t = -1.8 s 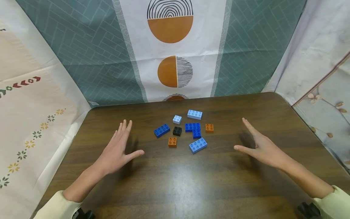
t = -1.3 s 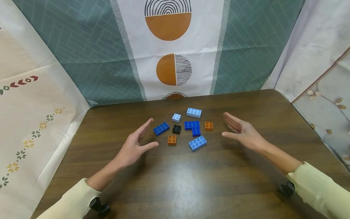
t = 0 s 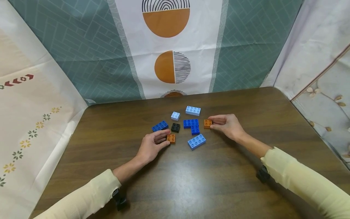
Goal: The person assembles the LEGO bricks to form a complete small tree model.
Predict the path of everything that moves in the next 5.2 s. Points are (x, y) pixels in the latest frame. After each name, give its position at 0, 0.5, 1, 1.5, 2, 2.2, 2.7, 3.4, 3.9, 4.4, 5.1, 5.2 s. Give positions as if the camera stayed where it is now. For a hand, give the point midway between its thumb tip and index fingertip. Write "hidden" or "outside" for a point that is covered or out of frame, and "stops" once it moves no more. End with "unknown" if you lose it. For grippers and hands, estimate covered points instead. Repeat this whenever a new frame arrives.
orange 2x2 brick: (171, 139) (170, 136) (174, 136) (179, 142) (184, 146) (185, 145) stops
orange 2x2 brick: (208, 123) (200, 129) (187, 150) stops
left hand: (168, 137) (167, 135) (171, 136) (176, 142) (181, 146) (182, 146) stops
right hand: (209, 122) (202, 128) (188, 149) (186, 151) (187, 148) stops

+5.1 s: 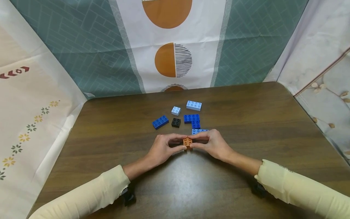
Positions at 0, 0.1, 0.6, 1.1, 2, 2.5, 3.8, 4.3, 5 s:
black 2x2 brick: (176, 122) (176, 122) (176, 122) (176, 122) (177, 124) (177, 124) (185, 137) stops
left hand: (185, 143) (185, 143) (184, 140) (175, 120) (176, 122) (176, 123) (184, 137) (185, 139) (186, 141)

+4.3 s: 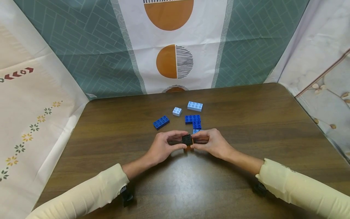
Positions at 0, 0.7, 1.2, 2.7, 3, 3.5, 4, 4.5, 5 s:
right hand: (189, 143) (188, 143) (188, 143) (190, 140) (190, 140) (190, 141) (189, 141) (189, 141) (199, 115)

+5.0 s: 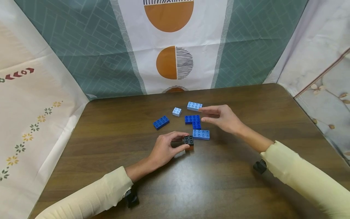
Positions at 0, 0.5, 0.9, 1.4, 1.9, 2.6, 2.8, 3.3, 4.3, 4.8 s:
dark blue 2x4 brick: (192, 119) (192, 119) (193, 119) (193, 119) (193, 118) (197, 121) (198, 126) (200, 134) (199, 138) (198, 138)
right hand: (199, 115) (197, 114) (194, 117) (193, 118) (193, 117) (197, 122) (199, 126) (200, 135) (198, 139) (197, 138)

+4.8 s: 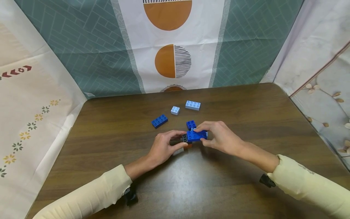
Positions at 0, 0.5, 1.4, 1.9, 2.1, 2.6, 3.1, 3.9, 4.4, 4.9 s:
blue 2x4 brick: (160, 121) (160, 121) (160, 121) (160, 121) (160, 121) (160, 120) (159, 119) (169, 128) (176, 135) (178, 136)
left hand: (185, 139) (185, 139) (185, 139) (173, 123) (164, 114) (159, 117) (159, 118) (170, 128) (178, 136) (180, 138)
right hand: (196, 136) (189, 136) stops

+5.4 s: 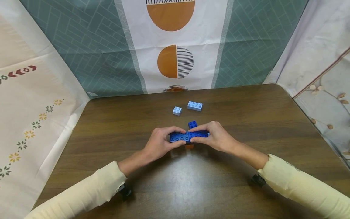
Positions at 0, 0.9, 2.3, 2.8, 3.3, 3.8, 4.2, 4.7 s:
medium light blue 2x4 brick: hidden hidden (198, 130) (198, 130) (198, 130) (202, 129) (207, 128) (205, 121)
right hand: (189, 137) (188, 137) (196, 120) (194, 122) (200, 129) (201, 130) (205, 128) (204, 122)

